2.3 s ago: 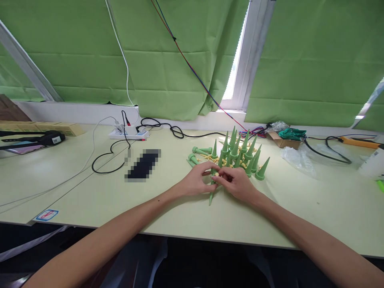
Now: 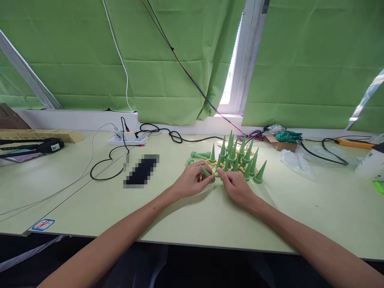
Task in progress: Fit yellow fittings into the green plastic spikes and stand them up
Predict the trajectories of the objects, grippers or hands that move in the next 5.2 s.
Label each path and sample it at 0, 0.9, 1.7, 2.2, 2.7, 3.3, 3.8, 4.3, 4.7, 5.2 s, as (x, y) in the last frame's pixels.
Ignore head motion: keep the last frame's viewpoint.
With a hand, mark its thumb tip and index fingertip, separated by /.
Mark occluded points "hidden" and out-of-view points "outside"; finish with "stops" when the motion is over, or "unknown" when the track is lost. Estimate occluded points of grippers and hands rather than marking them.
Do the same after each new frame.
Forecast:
green plastic spike: (207, 174) (211, 132) (216, 139) (214, 133) (216, 133) (216, 129) (217, 134) (217, 143) (217, 150) (217, 153)
left hand: (215, 176)/(212, 179) (215, 133)/(213, 135) (220, 141)/(214, 143) (219, 133)/(215, 137) (219, 134)/(216, 137) (219, 131)/(218, 133) (221, 135)/(217, 140) unknown
right hand: (218, 170)/(231, 188) (210, 183)/(225, 192) stops

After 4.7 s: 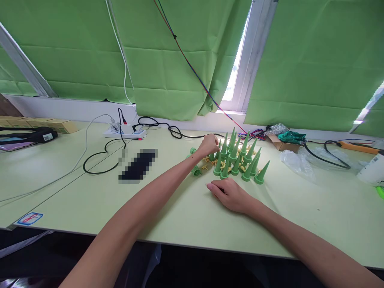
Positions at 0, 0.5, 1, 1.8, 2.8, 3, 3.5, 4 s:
green plastic spike: (212, 156) (212, 150) (206, 161) (210, 179) (210, 179) (210, 179) (212, 178) (213, 177)
left hand: (219, 151)/(219, 149) (218, 147)/(216, 144) (215, 151)/(211, 154) (212, 157)/(214, 158) (206, 149)/(208, 152) (206, 153)/(206, 156) (205, 152)/(207, 156) (203, 167)/(203, 170)
right hand: (209, 184)/(224, 193) (209, 184)/(223, 193) (210, 182)/(224, 191) (212, 184)/(213, 184) (211, 185)/(212, 184) (211, 185)/(213, 184) (213, 183)/(215, 184) (215, 182)/(220, 185)

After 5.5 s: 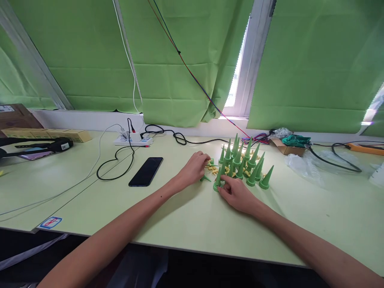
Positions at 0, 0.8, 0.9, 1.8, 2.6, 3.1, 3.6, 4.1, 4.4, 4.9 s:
green plastic spike: (217, 181) (215, 182) (215, 182) (215, 182) (215, 179) (213, 174) (213, 175) (214, 177) stops
small yellow fitting: (208, 166) (214, 168) (214, 169) (224, 172) (223, 173) (221, 175) (219, 178) (219, 180) (221, 181) (221, 184)
left hand: (206, 163)/(210, 164) (213, 171)/(212, 169) (214, 172)/(212, 171) (215, 168)/(214, 169) (220, 185)/(214, 184) (218, 168)/(211, 178) (219, 170)/(211, 179) (221, 174)/(213, 181) (223, 176)/(214, 183) (224, 180)/(214, 184)
right hand: (220, 189)/(224, 190) (222, 186)/(215, 178) (223, 185)/(217, 176) (226, 173)/(231, 185) (225, 173)/(226, 179) (223, 176)/(224, 183) (221, 179)/(224, 187) stops

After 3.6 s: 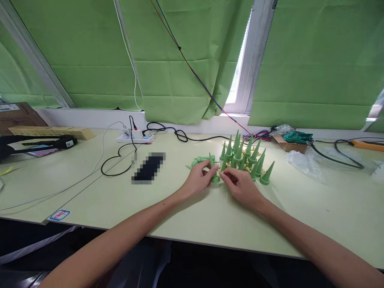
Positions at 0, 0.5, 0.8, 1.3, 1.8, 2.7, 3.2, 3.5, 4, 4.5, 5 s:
left hand: (219, 166)/(211, 175) (221, 170)/(214, 177) (223, 172)/(214, 178) (224, 175)/(215, 179) (221, 168)/(212, 175) (222, 171)/(212, 177) (221, 169)/(212, 176) (221, 171)/(212, 177) (221, 173)/(213, 179) (215, 164)/(217, 165) (220, 168)/(217, 165)
right hand: (222, 174)/(224, 183) (222, 174)/(226, 184) (222, 174)/(227, 184) (220, 174)/(225, 184) (220, 176)/(218, 172) (222, 175)/(228, 186) (221, 174)/(225, 184) (222, 175)/(227, 185) (221, 173)/(226, 186) (224, 168)/(229, 181) (224, 169)/(228, 180)

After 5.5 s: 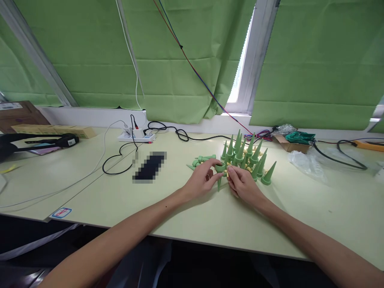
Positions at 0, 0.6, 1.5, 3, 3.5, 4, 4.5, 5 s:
left hand: (223, 174)/(222, 167) (220, 166)/(215, 168) (224, 170)/(221, 178) (219, 164)/(216, 163) (223, 168)/(219, 166) (225, 173)/(223, 167) (224, 176)/(227, 168) (221, 173)/(219, 160)
right hand: (226, 167)/(231, 182) (227, 167)/(230, 178) (224, 172)/(227, 183) (226, 168)/(227, 177) (225, 171)/(224, 179) (225, 171)/(231, 183) stops

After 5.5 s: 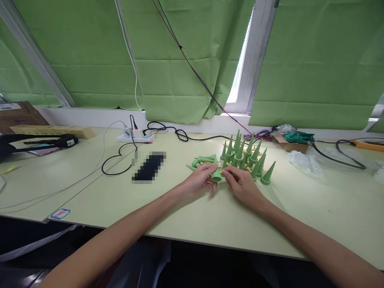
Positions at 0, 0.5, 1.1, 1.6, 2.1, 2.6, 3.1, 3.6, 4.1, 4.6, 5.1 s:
small yellow fitting: (221, 171) (221, 175) (224, 179) (225, 175) (224, 169) (225, 168) (222, 171) (222, 172) (224, 175) (223, 174) (224, 167)
left hand: (220, 163)/(219, 172) (223, 169)/(220, 178) (225, 177)/(214, 180) (222, 175)/(218, 178) (219, 168)/(215, 161) (218, 162)/(217, 164) (221, 169)/(218, 163) (222, 172)/(219, 165) (224, 175)/(222, 168) (224, 176)/(221, 164) (217, 163)/(213, 165)

